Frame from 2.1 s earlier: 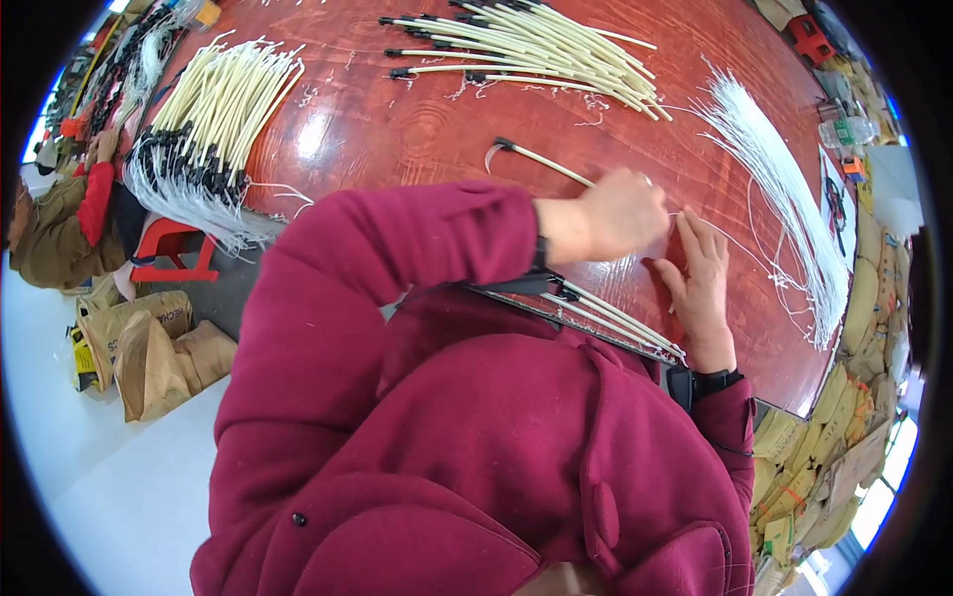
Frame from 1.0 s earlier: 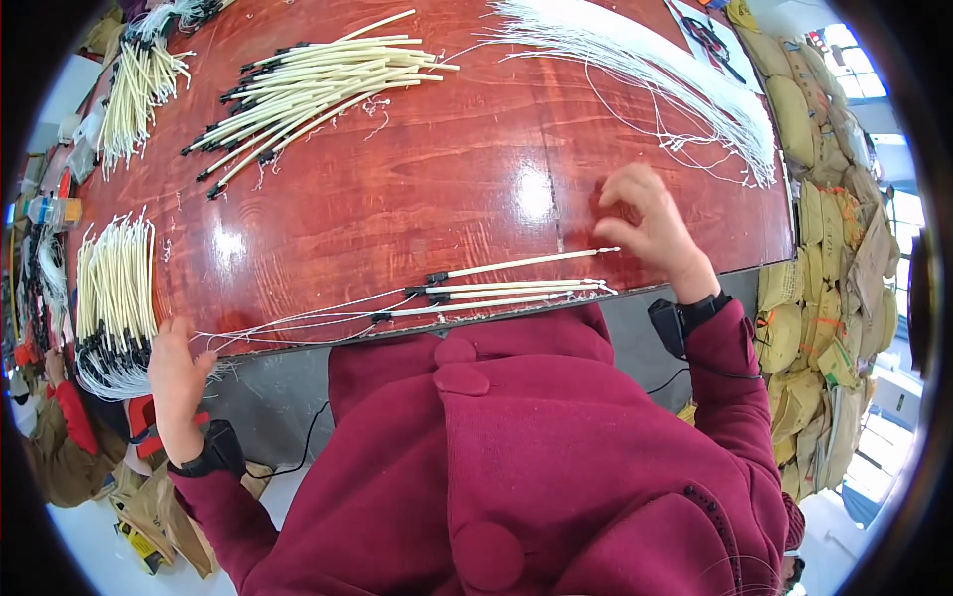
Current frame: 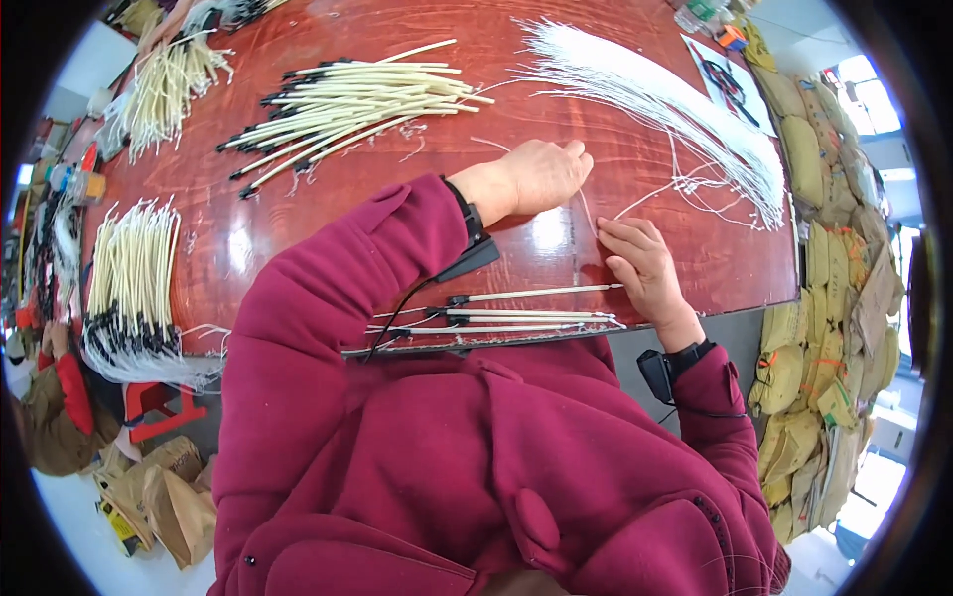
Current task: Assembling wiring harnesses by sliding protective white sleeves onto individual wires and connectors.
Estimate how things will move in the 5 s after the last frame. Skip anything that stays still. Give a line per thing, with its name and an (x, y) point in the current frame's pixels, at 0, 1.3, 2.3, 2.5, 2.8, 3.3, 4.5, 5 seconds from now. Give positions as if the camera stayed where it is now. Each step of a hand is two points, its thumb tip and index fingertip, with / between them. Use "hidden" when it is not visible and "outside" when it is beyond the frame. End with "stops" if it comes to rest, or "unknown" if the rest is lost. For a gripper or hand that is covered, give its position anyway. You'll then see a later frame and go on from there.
cream sleeve with black connector: hidden hidden (258, 284) (259, 284) (261, 282) (264, 280) (450, 225) (534, 293)
thin white wire: (596, 231) (507, 209) (489, 208) (490, 208) (494, 204) hidden (510, 221) (426, 305)
left hand: (567, 176)/(562, 173) (347, 82)/(347, 74) (286, 276)/(283, 268) (288, 274)/(286, 264) unknown
right hand: (608, 262)/(603, 233) (533, 246)/(531, 200) stops

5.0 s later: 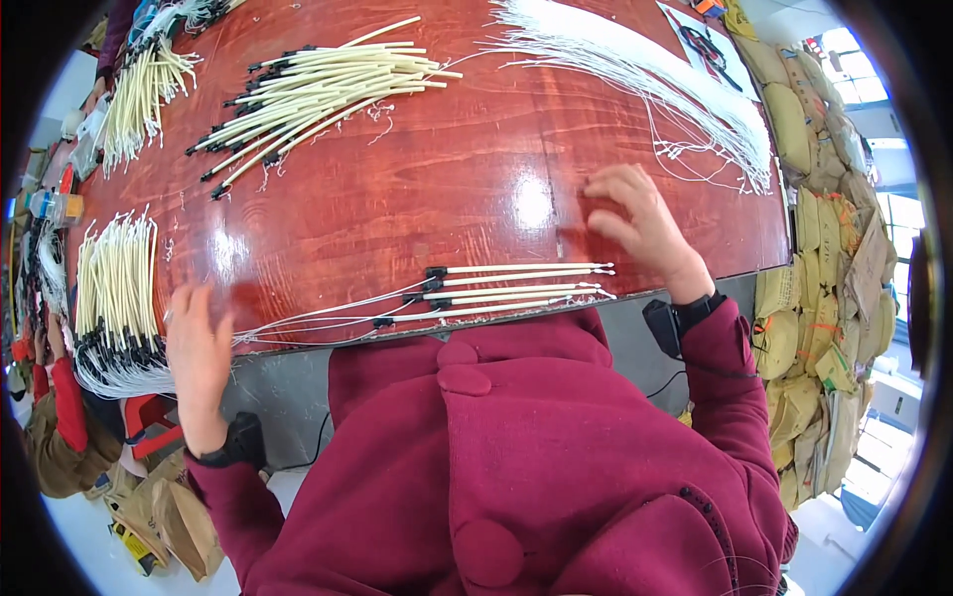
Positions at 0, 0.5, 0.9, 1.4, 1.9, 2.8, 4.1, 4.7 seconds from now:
cream sleeve with black connector: hidden hidden hidden hidden hidden hidden (262, 267) (389, 193)
thin white wire: hidden hidden (589, 140) (520, 167) (516, 170) (521, 169) (515, 164) (523, 146)
left hand: (224, 310)/(214, 296) (546, 63)/(542, 58) (482, 135)/(482, 132) (332, 233)/(332, 228) (312, 175)/(299, 166) (332, 68)/(334, 62) (290, 260)/(289, 247) (443, 234)/(441, 218)
right hand: (594, 217)/(591, 200) (585, 157)/(584, 120) (598, 174)/(598, 133) (552, 205)/(549, 155) (542, 212)/(537, 158) (527, 218)/(528, 164) (532, 209)/(534, 161) (486, 235)/(481, 170)

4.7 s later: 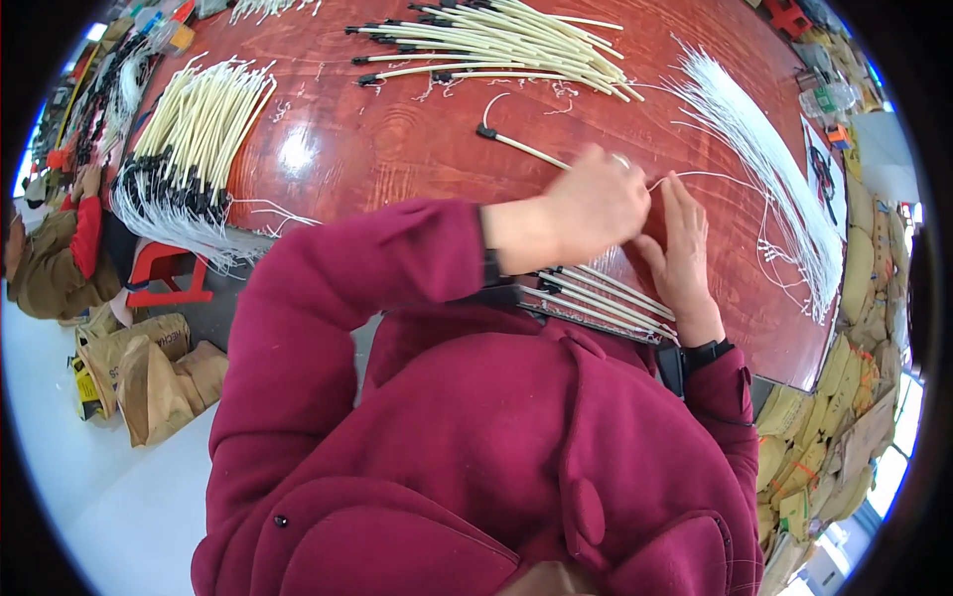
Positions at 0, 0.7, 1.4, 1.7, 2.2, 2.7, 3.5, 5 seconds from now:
cream sleeve with black connector: (548, 158) (596, 236) (616, 270) stops
cream sleeve with black connector: hidden hidden hidden hidden hidden hidden (409, 88) (559, 153)
thin white wire: (663, 179) (502, 206) (510, 220) stops
thin white wire: hidden hidden (760, 170) (729, 180) (671, 185) (647, 184) (641, 187) (664, 186)
left hand: (618, 214)/(621, 200) (321, 132)/(311, 140) (697, 116)/(690, 112) (652, 139)/(650, 133) (492, 150)/(496, 145) (479, 127)/(478, 123) (465, 86)/(475, 76) (617, 195)/(616, 184)
right hand: (639, 233)/(663, 180) (675, 252)/(678, 248) (703, 222)/(709, 194) (715, 227)/(727, 197) (684, 231)/(699, 189) (677, 238)/(689, 195) (670, 240)/(687, 199) (647, 223)/(664, 171)

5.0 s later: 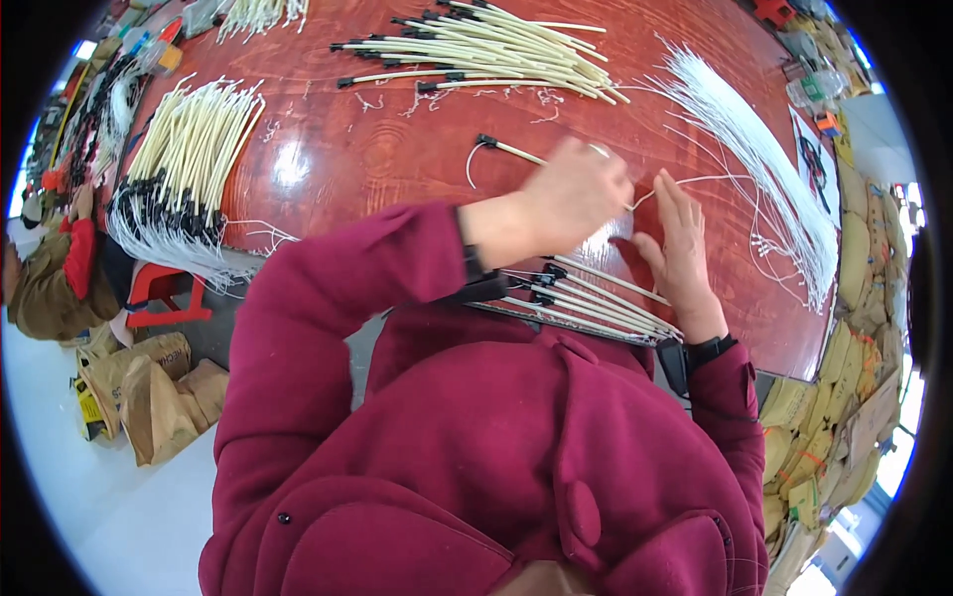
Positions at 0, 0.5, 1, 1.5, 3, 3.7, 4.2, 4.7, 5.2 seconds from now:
cream sleeve with black connector: (548, 164) (557, 176) (617, 270) (614, 283) stops
cream sleeve with black connector: hidden hidden hidden hidden (424, 68) (355, 147) (363, 162) (374, 159) (413, 151)
thin white wire: (652, 194) (696, 204) (521, 257) hidden hidden hidden hidden hidden hidden
thin white wire: hidden hidden hidden (748, 189) (622, 191) stops
left hand: (605, 206)/(604, 195) (505, 156)/(506, 137) (320, 214)/(320, 198) (684, 142)/(679, 134) (503, 72)/(505, 65) (428, 135)/(426, 129) (433, 149)/(432, 142) (442, 146)/(442, 139) unknown
right hand: (637, 232)/(652, 179) (627, 210)/(632, 205) (684, 281)/(689, 272) (697, 250)/(703, 229) (649, 240)/(661, 195) (654, 236)/(667, 194) (648, 235)/(661, 193) stops

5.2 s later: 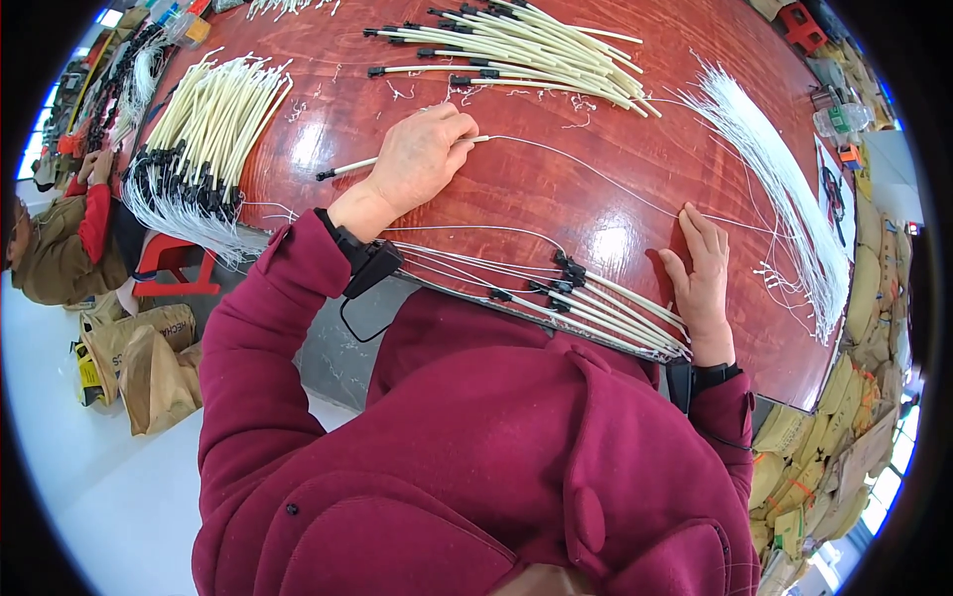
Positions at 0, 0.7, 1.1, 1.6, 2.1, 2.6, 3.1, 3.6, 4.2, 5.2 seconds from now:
cream sleeve with black connector: (442, 144) (494, 142) (497, 141) (490, 143) (482, 144) (474, 146) (576, 168) (596, 178) (619, 276) (617, 293)
thin white wire: (652, 203) (656, 181) (654, 181) (647, 181) (653, 195) (664, 210) (690, 190) (708, 192) (575, 260) hidden
right hand: (668, 249)/(683, 210) (668, 254)/(681, 213) (669, 254)/(679, 213) (668, 253)/(679, 214) (670, 251)/(681, 214) (675, 254)/(688, 213) (648, 256)/(672, 205) (647, 213)/(651, 187) (696, 301)/(702, 295) (740, 284)/(750, 261)

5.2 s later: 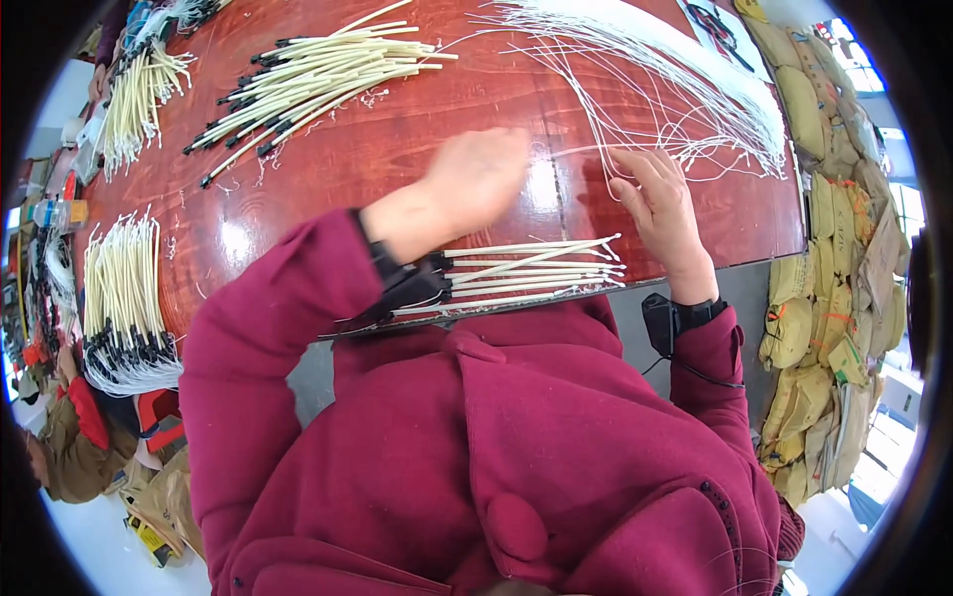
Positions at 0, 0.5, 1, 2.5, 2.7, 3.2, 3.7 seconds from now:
cream sleeve with black connector: hidden hidden hidden (211, 269) (220, 267) (227, 260) (353, 190)
thin white wire: (581, 150) (464, 170) (427, 188) (442, 187) (439, 187) (450, 186) (460, 180)
left hand: (514, 164)/(503, 162) (319, 223)/(308, 218) (281, 208)/(271, 206) (225, 259)/(224, 250) (234, 259)/(233, 249) (243, 253)/(245, 239) (428, 194)/(427, 187)
right hand: (617, 183)/(615, 150) (520, 199)/(511, 140) (493, 230)/(498, 164) (504, 218)/(493, 173) (502, 215)/(490, 171) (507, 217)/(495, 171) (469, 227)/(454, 155)

